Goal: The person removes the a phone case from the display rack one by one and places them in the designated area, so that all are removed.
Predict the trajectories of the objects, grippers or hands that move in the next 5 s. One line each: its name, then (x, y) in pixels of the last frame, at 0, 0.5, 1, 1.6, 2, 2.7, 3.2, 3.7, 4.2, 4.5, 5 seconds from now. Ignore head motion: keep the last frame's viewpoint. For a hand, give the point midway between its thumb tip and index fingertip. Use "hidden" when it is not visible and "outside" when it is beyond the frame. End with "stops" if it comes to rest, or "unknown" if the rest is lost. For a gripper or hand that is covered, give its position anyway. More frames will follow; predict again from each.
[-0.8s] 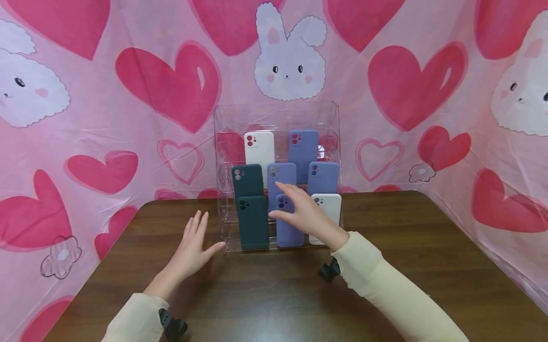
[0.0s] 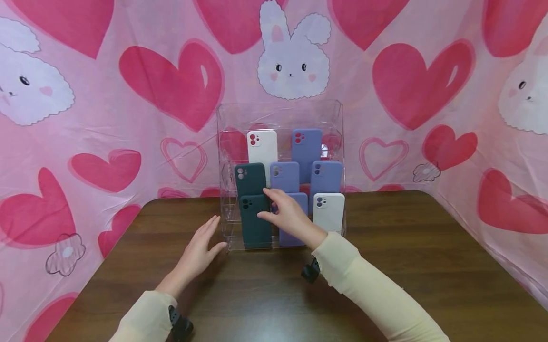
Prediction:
dark green phone case: (256, 221) (256, 222) (255, 225) (255, 219) (251, 233) (241, 275) (235, 292) (234, 300) stops
right hand: (259, 203) (260, 204) (261, 206) (262, 201) (259, 211) (249, 246) (244, 260) (245, 268) (245, 269) (245, 261) (255, 238)

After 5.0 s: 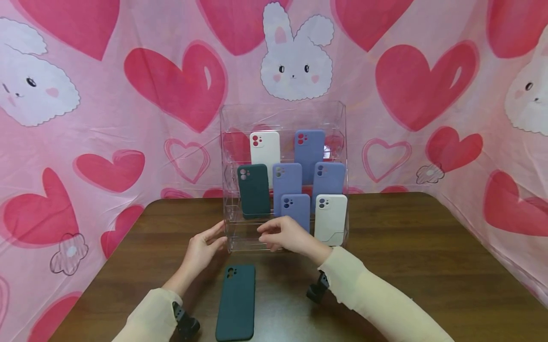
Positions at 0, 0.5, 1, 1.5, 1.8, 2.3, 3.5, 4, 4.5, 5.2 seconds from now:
lavender phone case: (295, 220) (295, 220) (295, 220) (295, 220) (296, 223) (296, 224) (294, 221) (286, 243) (278, 273) (276, 296)
right hand: (257, 238) (282, 207) (300, 195) (303, 198) (304, 200) (304, 205) (305, 199) (299, 215) (289, 241) (281, 262)

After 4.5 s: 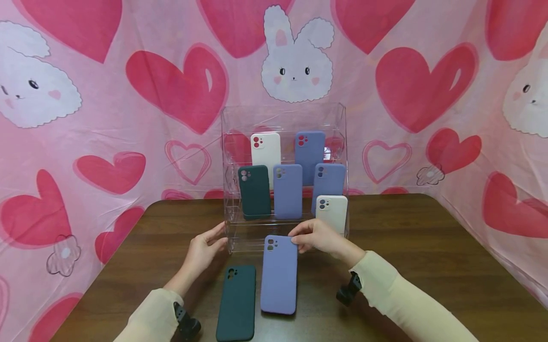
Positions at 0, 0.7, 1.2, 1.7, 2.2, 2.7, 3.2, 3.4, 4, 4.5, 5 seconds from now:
lavender phone case: (279, 274) (277, 297) (276, 300) stops
right hand: (290, 242) (282, 264) (280, 269) (281, 272) (281, 268) (287, 249) (307, 218) (320, 207) (342, 197) (345, 199) (345, 202)

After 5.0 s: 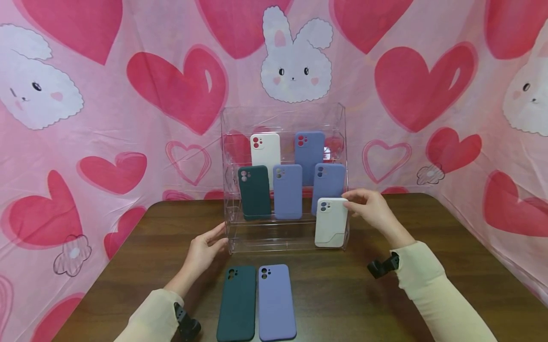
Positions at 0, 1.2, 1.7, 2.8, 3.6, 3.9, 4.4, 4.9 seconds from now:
white phone case: (331, 222) (329, 210) (322, 225) (316, 287) (315, 298) stops
right hand: (345, 202) (344, 189) (338, 199) (322, 253) (316, 267) (316, 268) (317, 264) (318, 242)

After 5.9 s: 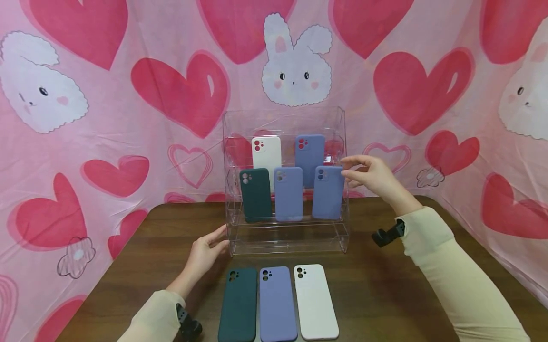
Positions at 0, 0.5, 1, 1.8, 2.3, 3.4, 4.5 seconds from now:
periwinkle blue phone case: (329, 192) (329, 192) (329, 193) (329, 195) (330, 190) (334, 191) (338, 239)
right hand: (343, 167) (341, 167) (341, 169) (343, 174) (344, 169) (351, 168) (354, 212)

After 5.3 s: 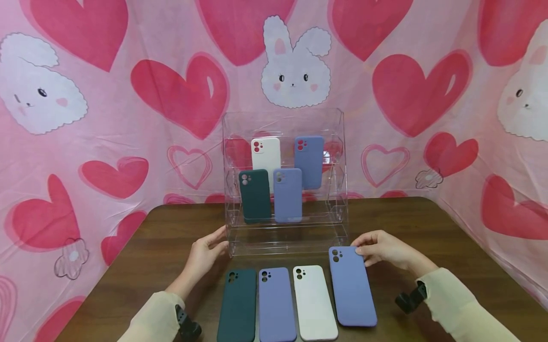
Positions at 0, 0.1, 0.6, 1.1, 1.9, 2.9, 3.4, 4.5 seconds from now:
periwinkle blue phone case: (352, 285) (352, 290) (351, 296) stops
right hand: (355, 253) (355, 257) (350, 266) (349, 268) (352, 250) (335, 189) (320, 178) (298, 171)

